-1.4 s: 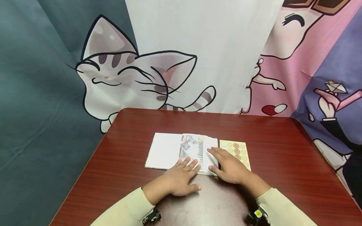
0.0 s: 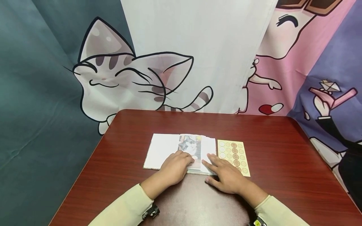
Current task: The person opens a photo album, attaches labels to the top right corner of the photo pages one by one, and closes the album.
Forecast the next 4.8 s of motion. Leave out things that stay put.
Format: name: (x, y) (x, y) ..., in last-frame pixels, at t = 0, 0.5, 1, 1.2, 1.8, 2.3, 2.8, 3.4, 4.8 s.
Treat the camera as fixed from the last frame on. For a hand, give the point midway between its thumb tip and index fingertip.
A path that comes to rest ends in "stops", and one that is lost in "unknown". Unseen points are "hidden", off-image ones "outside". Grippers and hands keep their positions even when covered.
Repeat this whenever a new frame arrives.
left hand: (190, 165) (187, 160) (182, 154) (177, 152) (162, 154) (162, 160) (162, 161) (174, 157) (206, 173)

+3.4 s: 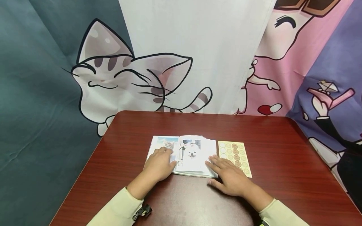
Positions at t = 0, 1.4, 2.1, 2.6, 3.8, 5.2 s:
left hand: (173, 158) (205, 174) (215, 179) (220, 182) (227, 174) (232, 165)
right hand: (207, 172) (228, 168) (234, 168) (238, 168) (243, 169) (244, 167)

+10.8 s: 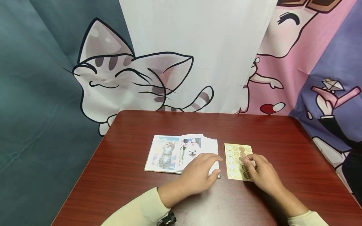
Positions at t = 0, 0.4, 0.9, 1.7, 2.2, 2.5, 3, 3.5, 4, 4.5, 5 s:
round gold sticker: (242, 159) (237, 157) (231, 157) (223, 155) (215, 152) (212, 151) (206, 149) (201, 147) (198, 146) (195, 145) (193, 144)
left hand: (221, 166) (211, 166) (198, 166) (195, 175) (195, 178) (195, 178) unknown
right hand: (245, 161) (241, 159) (234, 159) (226, 157) (219, 155) (215, 153) (209, 150) (205, 147) (201, 145) (199, 144) (196, 144)

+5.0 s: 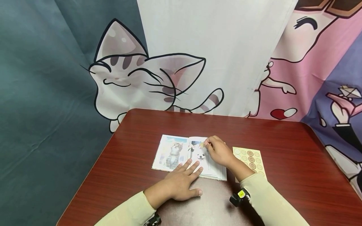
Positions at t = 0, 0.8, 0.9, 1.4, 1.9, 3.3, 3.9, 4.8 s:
round gold sticker: (202, 145) (198, 143) (196, 143) (195, 141) (193, 140) (188, 138) (187, 138) (185, 139)
right hand: (205, 145) (200, 142) (199, 142) (198, 141) (196, 139) (190, 137) (189, 137) (186, 137)

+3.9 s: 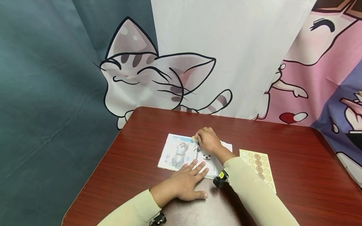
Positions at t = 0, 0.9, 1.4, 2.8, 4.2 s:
right hand: (196, 137) (193, 137) (192, 138) (192, 142) (212, 144)

